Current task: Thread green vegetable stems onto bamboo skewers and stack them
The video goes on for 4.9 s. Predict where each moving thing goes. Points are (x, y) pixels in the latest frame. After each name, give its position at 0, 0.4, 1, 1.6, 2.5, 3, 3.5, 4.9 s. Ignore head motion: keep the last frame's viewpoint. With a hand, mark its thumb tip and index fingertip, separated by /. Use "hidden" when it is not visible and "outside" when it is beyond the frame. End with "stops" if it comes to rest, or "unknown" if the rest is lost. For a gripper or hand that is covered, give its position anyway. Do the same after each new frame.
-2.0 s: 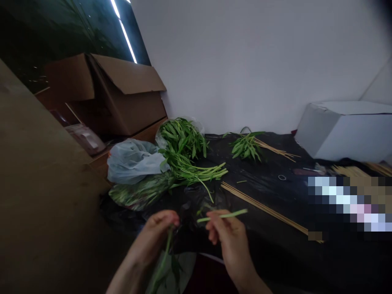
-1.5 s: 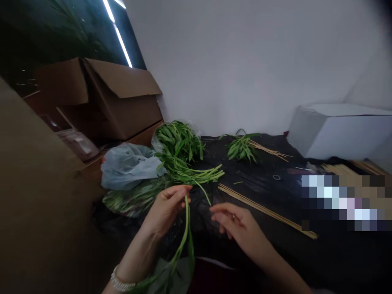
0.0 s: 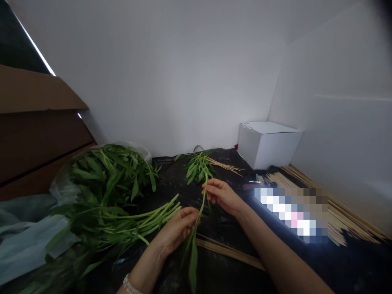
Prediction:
bunch of leafy green stems: (195, 229) (182, 227) (186, 230) (187, 227) (184, 237) (179, 238) (169, 230) (151, 211)
left hand: (200, 213)/(200, 216) (196, 211)/(198, 215) (195, 212)/(193, 216) (191, 212)/(193, 215) (183, 200)/(186, 202) (184, 202)/(184, 204) (181, 200)/(184, 201) (160, 187)/(156, 182)
right hand: (206, 187)/(204, 187) (203, 191)/(201, 191) (202, 194)/(200, 194) (204, 198)/(201, 195) (197, 205)/(196, 204) (192, 212)/(194, 211) (195, 216)/(193, 219) (212, 182)/(210, 182)

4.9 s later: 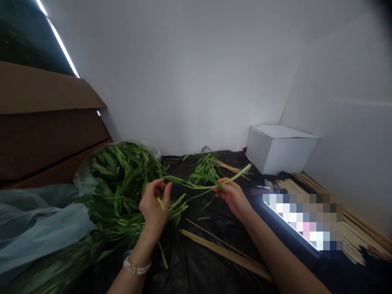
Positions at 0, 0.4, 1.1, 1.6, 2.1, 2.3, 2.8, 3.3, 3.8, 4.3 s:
bunch of leafy green stems: (162, 206) (185, 211) (182, 209) (171, 208) (190, 217) (190, 217) (161, 213) (160, 230) (199, 233) (185, 206)
leafy green stem: (205, 186) (207, 191) (205, 190) (204, 196) (207, 197) (207, 196) (212, 195) hidden hidden hidden
leafy green stem: hidden hidden hidden hidden hidden hidden hidden (166, 206) (193, 210) (220, 180)
left hand: (170, 185)/(167, 179) (190, 196)/(194, 189) (185, 194)/(189, 194) (171, 185)/(172, 183) (200, 204)/(204, 198) (195, 202)/(198, 204) (151, 178)/(154, 180) (176, 206)/(173, 205) (204, 211)/(211, 205) (187, 202)/(187, 193)
right hand: (221, 184)/(219, 183) (217, 187)/(215, 187) (215, 189)/(211, 187) (214, 190)/(212, 189) (206, 200)/(205, 197) (208, 195)/(205, 193) (224, 190)/(219, 190) (214, 249)/(196, 244) (198, 217)/(192, 203) (235, 172)/(231, 171)

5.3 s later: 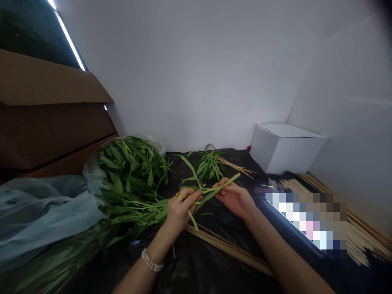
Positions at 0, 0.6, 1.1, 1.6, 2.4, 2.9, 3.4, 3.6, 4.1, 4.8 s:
bunch of leafy green stems: (191, 216) (191, 212) (177, 205) (174, 204) (186, 235) (187, 233) (165, 213) (152, 221) (175, 235) (188, 233)
leafy green stem: (208, 190) (207, 188) (201, 189) (213, 193) (209, 200) (207, 198) (211, 192) (209, 226) hidden hidden
leafy green stem: hidden hidden hidden hidden hidden hidden hidden hidden (175, 201) (197, 204)
left hand: (199, 199)/(202, 193) (195, 195)/(199, 188) (188, 190)/(189, 189) (170, 176)/(171, 176) (209, 205)/(207, 209) (197, 204)/(199, 209) (169, 180)/(169, 181) (167, 179)/(169, 177) (189, 198)/(189, 198) (203, 204)/(207, 202)
right hand: (225, 188)/(224, 185) (222, 186)/(219, 183) (219, 189)/(213, 186) (223, 184)/(219, 187) (210, 193)/(215, 200) (208, 195)/(209, 197) (224, 182)/(222, 186) (212, 220)/(209, 220) (211, 254)/(196, 255) (210, 193)/(206, 194)

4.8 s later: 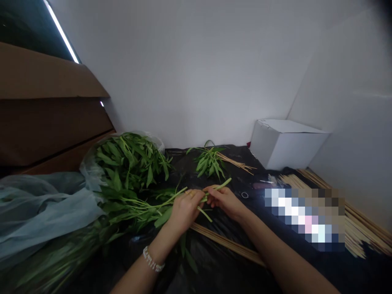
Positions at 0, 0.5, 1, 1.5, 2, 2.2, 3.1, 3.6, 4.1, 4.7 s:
bunch of leafy green stems: (187, 229) (173, 216) (177, 214) (179, 214) (177, 213) (169, 206) (186, 210) (183, 208) (186, 211) (189, 215)
leafy green stem: (196, 200) (206, 167) (203, 174) (204, 181) (202, 184) (201, 179) (207, 188) (202, 188) (208, 175) (200, 177)
left hand: (202, 200)/(206, 198) (173, 178)/(175, 177) (180, 184)/(182, 178) (185, 186)/(188, 181) (178, 185)/(181, 186) (155, 175)/(159, 175) (193, 193)/(199, 186) (189, 191)/(192, 190) unknown
right hand: (209, 188)/(205, 189) (226, 174)/(224, 175) (223, 177)/(219, 179) (220, 179)/(218, 183) (218, 180)/(215, 184) (225, 174)/(220, 178) (212, 187)/(209, 187) (215, 184)/(212, 183) (224, 177)/(223, 176) (216, 184)/(215, 179)

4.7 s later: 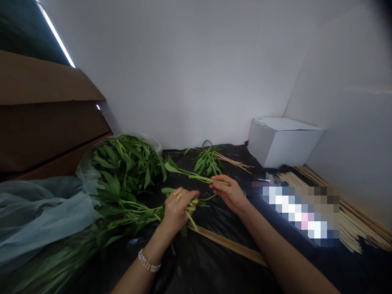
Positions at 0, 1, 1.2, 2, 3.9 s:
bunch of leafy green stems: (186, 216) (188, 213) (189, 213) (168, 198) (109, 230)
leafy green stem: (197, 177) (182, 193) (183, 194) (195, 172) hidden
left hand: (194, 198)/(200, 194) (195, 197)/(202, 191) (197, 199)/(200, 196) (153, 175)/(156, 174) (116, 187)/(116, 175)
right hand: (213, 184)/(212, 179) (205, 195)/(204, 195) (204, 197)/(204, 200) (214, 182)/(206, 179) (174, 198)/(168, 201)

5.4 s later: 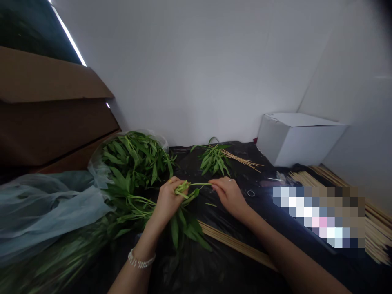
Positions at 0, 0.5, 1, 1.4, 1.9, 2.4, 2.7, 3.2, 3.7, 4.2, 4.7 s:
bunch of leafy green stems: (184, 216) (172, 208) (189, 215) (181, 211) (129, 217) (133, 223) (134, 223) (171, 214) (175, 215) (178, 216) (172, 213)
leafy green stem: (197, 185) (194, 187) (200, 192) (206, 186) hidden hidden hidden hidden hidden hidden hidden
leafy green stem: hidden hidden hidden hidden hidden (165, 211) (189, 178) (199, 182) stops
left hand: (188, 188)/(190, 188) (166, 176)/(167, 177) (197, 196)/(202, 190) (177, 181)/(179, 182) (115, 178)/(111, 179) (120, 179)/(119, 178) (129, 178)/(128, 177) (183, 182)/(180, 183) (191, 188)/(189, 189) (185, 190)/(190, 188) (173, 183)/(174, 182)
right hand: (213, 186)/(209, 184) (214, 184)/(212, 186) (209, 192)/(204, 191) (211, 186)/(207, 187) (193, 226)/(184, 230) (174, 217)/(170, 213) (213, 180)/(212, 181) (226, 178)/(224, 179) stops

